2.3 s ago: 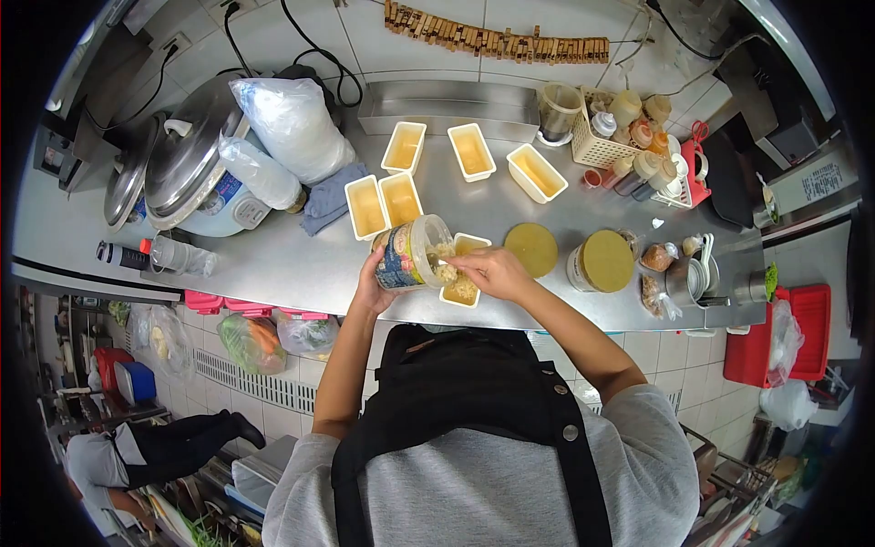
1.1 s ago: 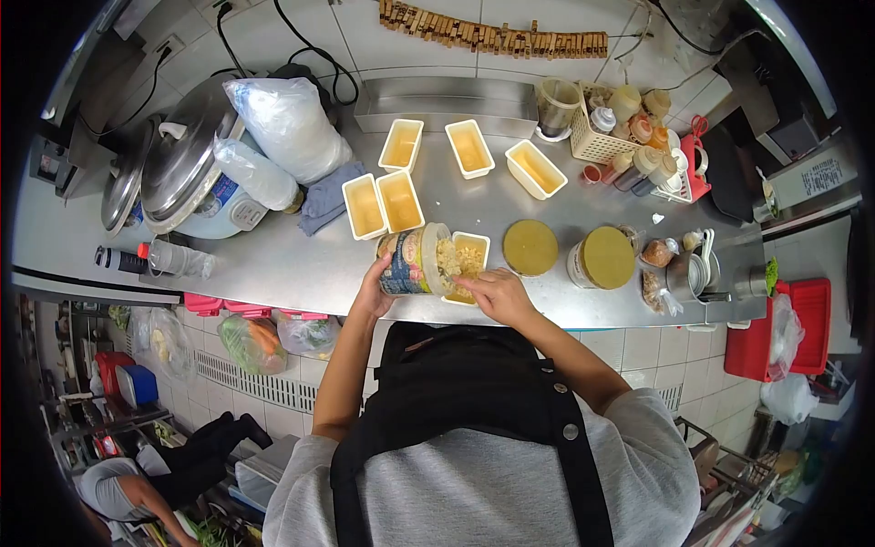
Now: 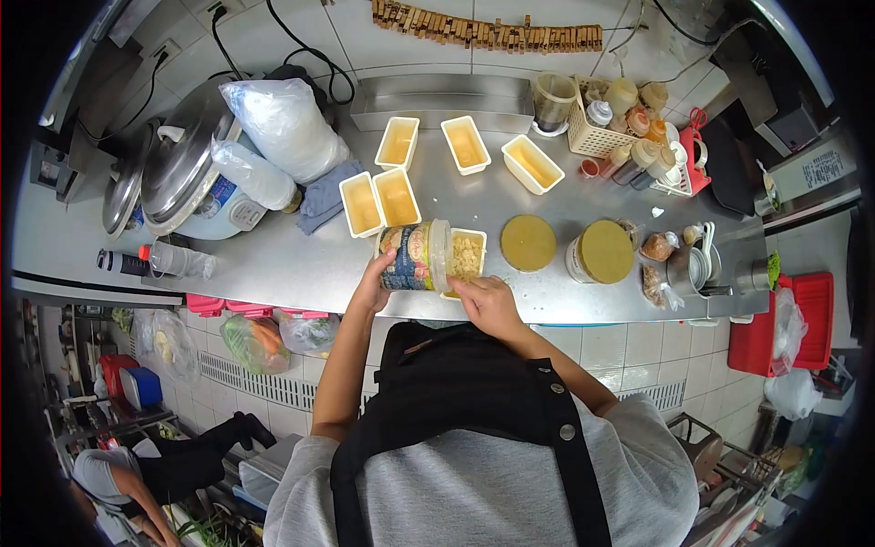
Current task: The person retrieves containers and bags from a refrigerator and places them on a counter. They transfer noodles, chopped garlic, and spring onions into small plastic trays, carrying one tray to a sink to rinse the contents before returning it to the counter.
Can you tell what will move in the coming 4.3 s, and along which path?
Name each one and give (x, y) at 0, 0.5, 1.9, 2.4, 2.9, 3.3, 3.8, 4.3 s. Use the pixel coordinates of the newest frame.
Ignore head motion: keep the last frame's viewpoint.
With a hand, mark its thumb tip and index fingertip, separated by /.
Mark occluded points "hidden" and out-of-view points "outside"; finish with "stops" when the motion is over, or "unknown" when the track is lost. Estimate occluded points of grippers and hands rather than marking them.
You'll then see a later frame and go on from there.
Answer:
metal spoon: (451, 279) (452, 279) (459, 275) (479, 263) (472, 262) (442, 263) (450, 267) (467, 264)
left hand: (389, 249)/(404, 242) (390, 251)/(406, 246) (391, 248)/(407, 244) (378, 251)/(397, 246) (371, 255)/(392, 249) (384, 249)/(406, 245) (381, 245)/(404, 242) (370, 252)/(397, 247)
right hand: (465, 292)/(453, 279) (472, 291)/(458, 279) (478, 292)/(467, 277) (489, 281)/(485, 270) (483, 276)/(479, 268) (462, 274)/(453, 262) (472, 284)/(460, 273) (479, 281)/(476, 266)

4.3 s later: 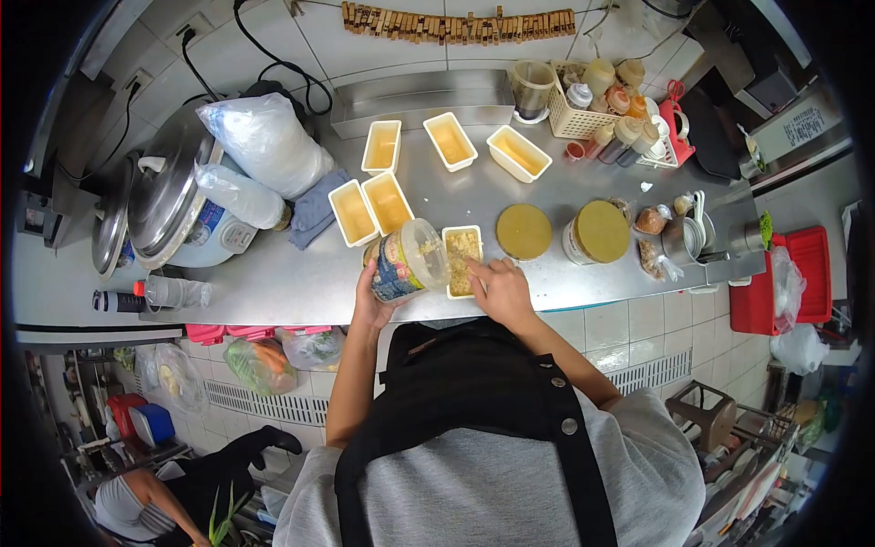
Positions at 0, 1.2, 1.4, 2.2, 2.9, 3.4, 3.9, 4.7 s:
clear jar with blue label: (405, 261) (365, 292) (330, 303) (311, 269) stops
round gold jar lid: (524, 231) (386, 275) (325, 271) (297, 262) stops
small clear bag of chopped garlic: (684, 204) (684, 204) (684, 204) (684, 204) (622, 182) (503, 276) (450, 297) (491, 281)
left hand: (369, 259)/(395, 251) (378, 322)/(323, 282) (346, 329)/(302, 294) (374, 340)/(358, 337) (566, 246)/(559, 202) (477, 261)/(469, 253) (447, 269)/(442, 266) (475, 255)/(468, 235)
right hand: (481, 276)/(477, 261) (357, 250)/(357, 259) (309, 300)/(323, 250) (657, 166)/(669, 170) (621, 197)/(631, 195) (497, 284)/(497, 251) (458, 272)/(461, 269) (483, 223)/(483, 216)

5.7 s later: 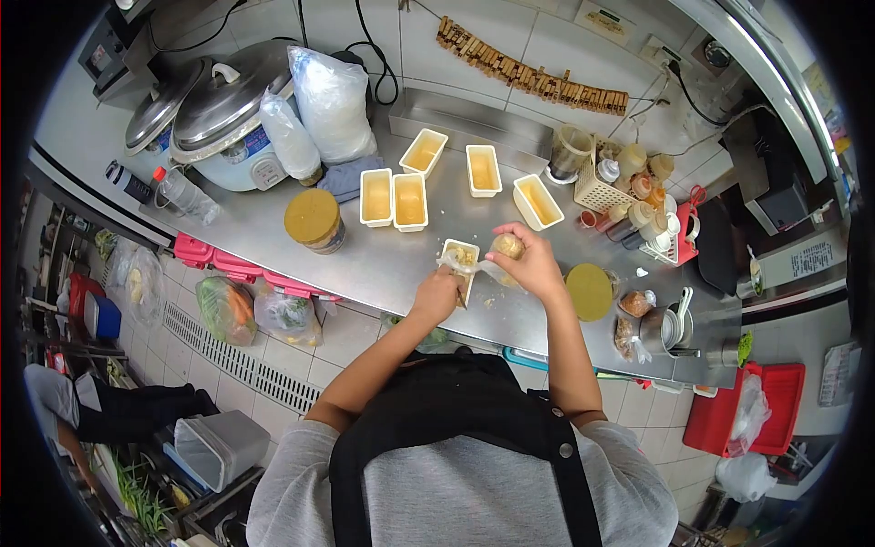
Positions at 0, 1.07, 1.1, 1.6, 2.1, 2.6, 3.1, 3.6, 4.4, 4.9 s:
metal spoon: (456, 289) (456, 289) (456, 289) (456, 289) (462, 281) (469, 270) (466, 276) (453, 280) stops
small clear bag of chopped garlic: (498, 252) (469, 253) (471, 250) (443, 249) (428, 242) (426, 236) (429, 236) (447, 254) (460, 248) (457, 249)
left hand: (454, 291)/(460, 285) (465, 291)/(450, 260) (465, 292)/(448, 258) (462, 261)/(449, 230) (449, 247)/(434, 228) (447, 240)/(430, 219) (446, 240)/(431, 219) (452, 260)/(451, 242) (444, 250)/(439, 246) (438, 244)/(434, 237)
right hand: (491, 256)/(501, 236) (465, 263)/(472, 235) (466, 260)/(475, 232) (472, 246)/(472, 236) (465, 293)/(474, 288) (475, 279)/(481, 276) (477, 282)/(480, 284) (467, 253)/(468, 242) (479, 240)/(479, 235) (479, 235)/(481, 231)

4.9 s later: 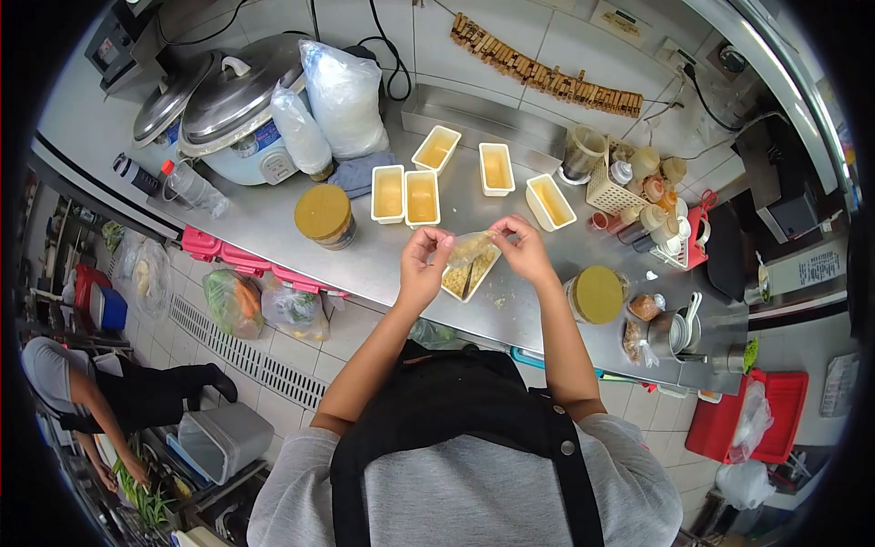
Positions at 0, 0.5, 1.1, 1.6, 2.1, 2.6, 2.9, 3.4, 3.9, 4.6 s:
left hand: (452, 243)/(447, 236) (481, 233)/(474, 224) (493, 237)/(488, 226) (485, 237)/(487, 232) (485, 245)/(474, 220) (474, 261)/(470, 248) (486, 260)/(478, 228) (479, 289)/(457, 257) (478, 275)/(460, 261) (479, 282)/(477, 278)
right hand: (492, 235)/(494, 231) (468, 276)/(469, 266) (457, 284)/(472, 276) (476, 289)/(480, 274) (485, 256)/(482, 256) (488, 232)/(489, 222) (476, 265)/(474, 247) (479, 254)/(475, 249) (493, 264)/(496, 268) (498, 269)/(497, 262)

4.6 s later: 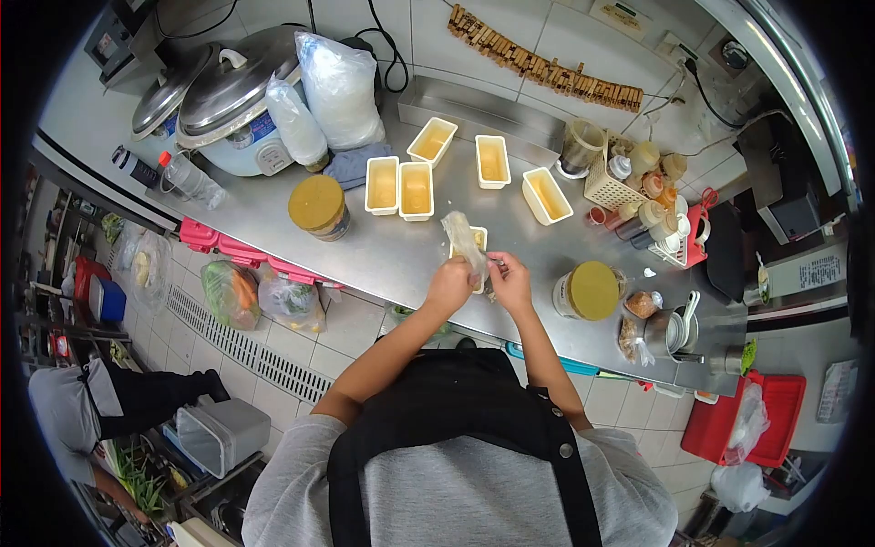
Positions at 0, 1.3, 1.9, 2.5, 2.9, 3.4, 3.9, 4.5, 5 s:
metal spoon: hidden hidden (488, 268) (477, 265) (471, 239) hidden hidden hidden hidden
cream rectangular plastic tray: (470, 260) (470, 260) (470, 260) (467, 258) (468, 248) (456, 93) (455, 101) stops
cream rectangular plastic tray: (416, 190) (416, 190) (416, 190) (416, 190) (416, 190) (416, 190) (416, 190) (445, 211) (473, 216)
small clear bag of chopped garlic: (465, 245) (472, 223) (583, 233) stops
left hand: (471, 275)/(470, 271) (469, 266)/(467, 246) (476, 265)/(475, 255) (455, 264)/(449, 263) (451, 246)/(444, 244) (442, 85)/(436, 83) (456, 101)/(452, 90) (458, 242)/(469, 233) (558, 307)/(581, 281)
right hand: (491, 262)/(490, 255) (482, 242)/(487, 236) (513, 257)/(524, 248) (483, 258)/(493, 263) (480, 255)/(490, 266) (497, 244)/(499, 261) (602, 290)/(621, 307) (644, 282)/(655, 285) (652, 356)/(663, 356)

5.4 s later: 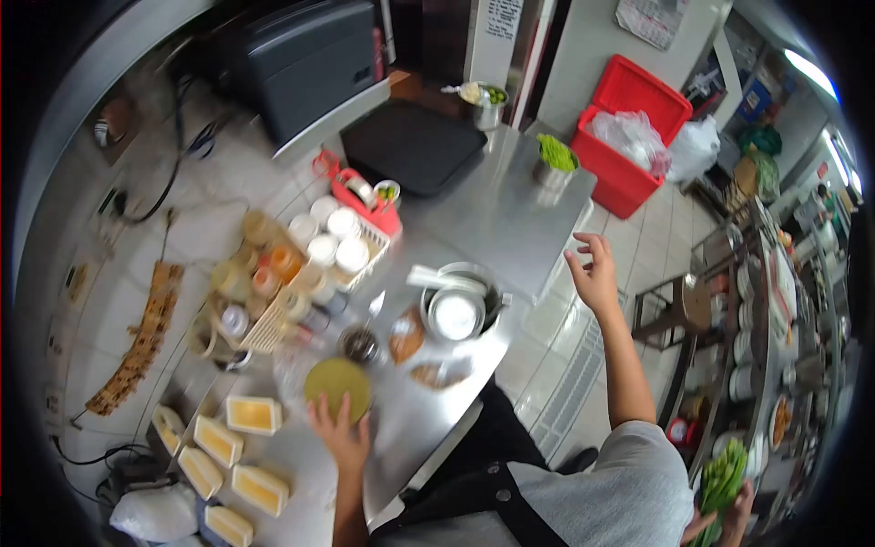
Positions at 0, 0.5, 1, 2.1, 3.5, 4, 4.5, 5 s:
knotted clear bag of pale yellow food: (470, 93) (470, 90) (471, 55) (336, 495) (298, 525) (288, 510) (288, 515) (294, 495)
left hand: (367, 418)/(347, 397) (352, 389)/(325, 386) (365, 392)/(344, 395) (318, 510)/(290, 490) (280, 536)/(276, 533) (288, 529)/(276, 531) (275, 535)/(261, 529) (282, 506)/(280, 504)
right hand: (564, 253)/(574, 235) (474, 96)/(481, 84) (478, 59)/(479, 57) (333, 499)/(319, 480) (296, 538)/(291, 520) (297, 512)/(295, 499) (285, 519)/(275, 508) (287, 496)/(293, 492)

